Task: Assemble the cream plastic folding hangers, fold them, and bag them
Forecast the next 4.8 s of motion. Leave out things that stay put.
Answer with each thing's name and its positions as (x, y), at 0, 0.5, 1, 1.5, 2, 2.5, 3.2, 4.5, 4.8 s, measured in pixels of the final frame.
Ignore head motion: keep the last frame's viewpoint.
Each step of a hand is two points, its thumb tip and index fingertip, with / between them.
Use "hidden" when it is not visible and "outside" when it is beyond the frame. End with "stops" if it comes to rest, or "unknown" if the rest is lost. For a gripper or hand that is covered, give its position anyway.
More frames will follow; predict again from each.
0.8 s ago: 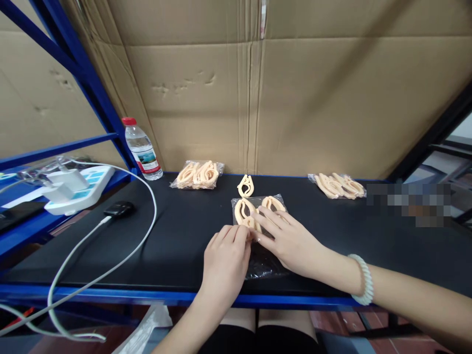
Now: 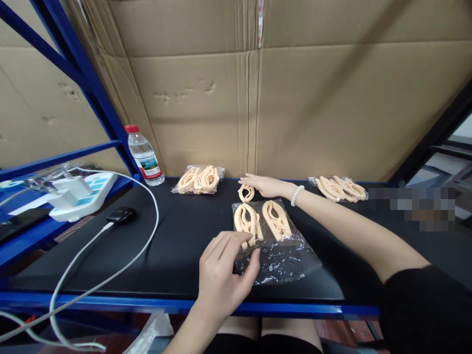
cream folded plastic hanger: (246, 192) (287, 198) (315, 222) (319, 242) (330, 267) (313, 298) (262, 211) hidden hidden
clear plastic bag of folded cream hangers: (270, 239) (271, 241) (273, 240) (274, 239) (272, 240) (275, 240) (264, 225) (265, 230) (264, 233)
left hand: (251, 249)/(254, 241) (242, 245)/(247, 241) (244, 241)/(246, 239) (247, 243)/(249, 242) (252, 245)/(256, 242) (262, 236)/(269, 240) (261, 229)/(267, 229) (238, 252)/(241, 265) (234, 250)/(225, 263)
right hand: (259, 186)/(240, 185) (293, 202)/(289, 200) (340, 253)/(321, 232) (345, 296)/(324, 268) (399, 350)/(358, 313) outside (272, 238)/(264, 231) (304, 241)/(304, 254) (295, 241)/(314, 254)

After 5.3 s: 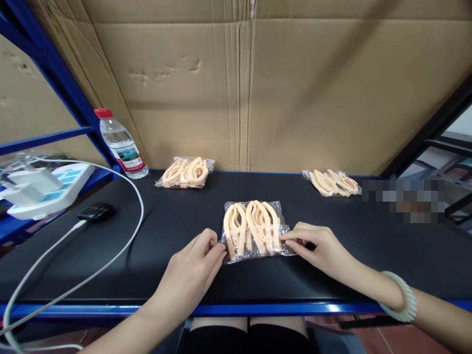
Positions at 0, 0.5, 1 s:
clear plastic bag of folded cream hangers: (254, 230) (256, 227) (284, 215)
left hand: (219, 251)/(223, 254) (231, 261)/(226, 255) (237, 221)/(237, 225)
right hand: (288, 241)/(280, 245) (296, 243)/(283, 241) (333, 201)/(320, 211)

